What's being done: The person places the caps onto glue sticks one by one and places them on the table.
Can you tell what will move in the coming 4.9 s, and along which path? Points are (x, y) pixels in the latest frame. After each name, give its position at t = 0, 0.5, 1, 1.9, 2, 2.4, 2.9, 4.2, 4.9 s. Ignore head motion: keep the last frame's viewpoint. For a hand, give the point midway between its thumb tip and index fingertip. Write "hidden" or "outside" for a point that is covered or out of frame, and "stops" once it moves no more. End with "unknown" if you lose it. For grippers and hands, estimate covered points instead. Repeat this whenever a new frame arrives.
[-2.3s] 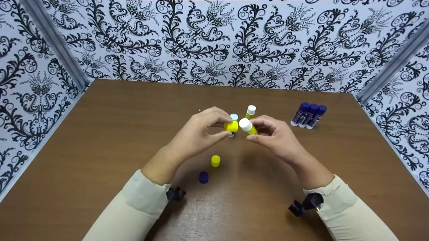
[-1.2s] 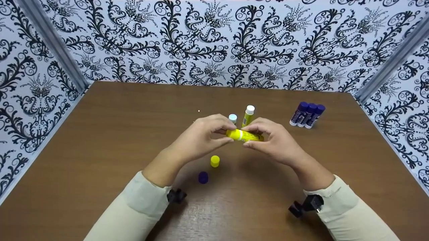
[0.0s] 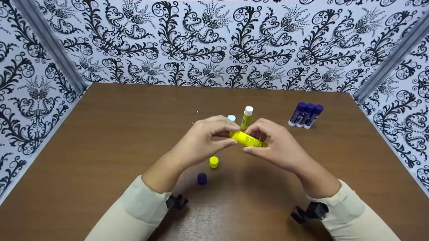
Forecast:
yellow glue stick: (252, 141) (253, 140) (254, 135) (288, 116) (293, 115) (314, 107) (328, 103) (327, 114) (322, 118)
yellow glue stick cap: (237, 136) (237, 136) (239, 129) (289, 106) (295, 103) (320, 94) (337, 91) (335, 104) (329, 109)
left hand: (241, 140) (241, 139) (236, 134) (211, 144) (211, 145) (210, 150) (206, 152) (208, 172) (208, 179)
right hand: (245, 145) (245, 144) (248, 139) (286, 115) (292, 113) (314, 105) (329, 101) (329, 113) (324, 116)

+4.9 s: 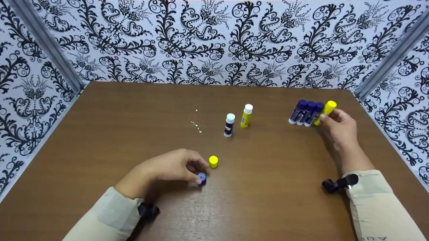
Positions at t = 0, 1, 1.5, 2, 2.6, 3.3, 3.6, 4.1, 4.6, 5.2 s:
right hand: (325, 114) (321, 117) (321, 117) (320, 117) (320, 117) (326, 112) (334, 108) (338, 105) (342, 102) (350, 94)

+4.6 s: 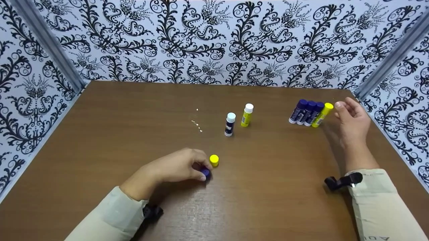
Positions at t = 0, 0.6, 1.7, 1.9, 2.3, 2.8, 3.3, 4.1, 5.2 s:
purple glue stick cap: (205, 174) (206, 172) (207, 171) (207, 170) (208, 167) (209, 165) (209, 163) (209, 161) (211, 157)
left hand: (210, 177) (211, 175) (212, 174) (212, 173) (213, 171) (213, 169) (214, 168) (215, 165) (215, 160)
right hand: (342, 102) (350, 94) (332, 93) (327, 94) (317, 96) (301, 97) (280, 97) (254, 102) (237, 114)

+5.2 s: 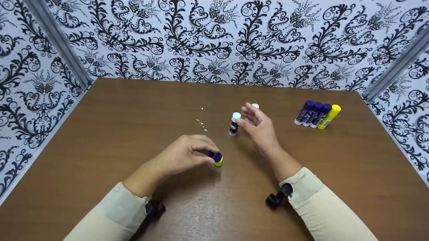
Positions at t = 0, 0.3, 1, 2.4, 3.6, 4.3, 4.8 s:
purple glue stick cap: (216, 157) (216, 153) (216, 150) (215, 150) (216, 147) (222, 137) (218, 125)
purple glue stick: (235, 125) (235, 125) (235, 125) (235, 125) (240, 125) (247, 122) (245, 125)
left hand: (220, 160) (218, 156) (217, 154) (217, 154) (218, 151) (223, 140) (220, 128)
right hand: (243, 113) (241, 116) (235, 124) (234, 127) (239, 127) (244, 124) (243, 128)

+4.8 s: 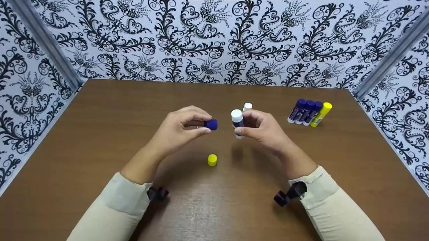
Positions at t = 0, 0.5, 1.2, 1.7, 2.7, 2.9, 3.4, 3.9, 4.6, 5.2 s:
purple glue stick cap: (211, 125) (209, 128) (213, 131) (214, 134) (219, 138) (219, 138) (223, 133) (243, 111) (279, 83) (306, 78)
purple glue stick: (238, 125) (233, 131) (229, 136) (231, 137) (235, 140) (235, 139) (239, 136) (255, 118) (282, 98) (303, 95)
left hand: (213, 128) (211, 131) (214, 135) (216, 138) (220, 141) (221, 141) (223, 137) (221, 136) stops
right hand: (236, 128) (231, 134) (226, 140) (225, 141) (227, 144) (227, 144) (233, 141) (251, 120) (280, 95) (303, 90)

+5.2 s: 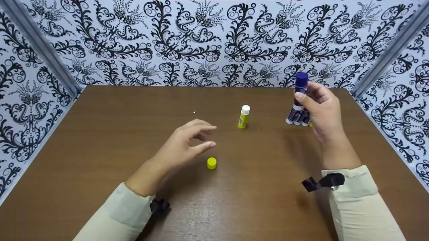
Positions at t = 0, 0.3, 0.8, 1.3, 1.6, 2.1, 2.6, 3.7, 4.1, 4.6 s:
purple glue stick cap: (302, 79) (317, 83) (344, 84) (357, 85) (355, 89) (346, 99) (340, 105) (333, 109) stops
purple glue stick: (300, 96) (311, 99) (335, 99) (347, 100) (345, 103) (337, 112) (331, 116) (325, 119) stops
left hand: (217, 140) (218, 140) (218, 143) (218, 147) (218, 148) (216, 151) (216, 153) (217, 161) (218, 164) (219, 167)
right hand: (299, 91) (312, 93) (336, 94) (349, 93) (347, 98) (340, 108) (335, 112) (327, 117) stops

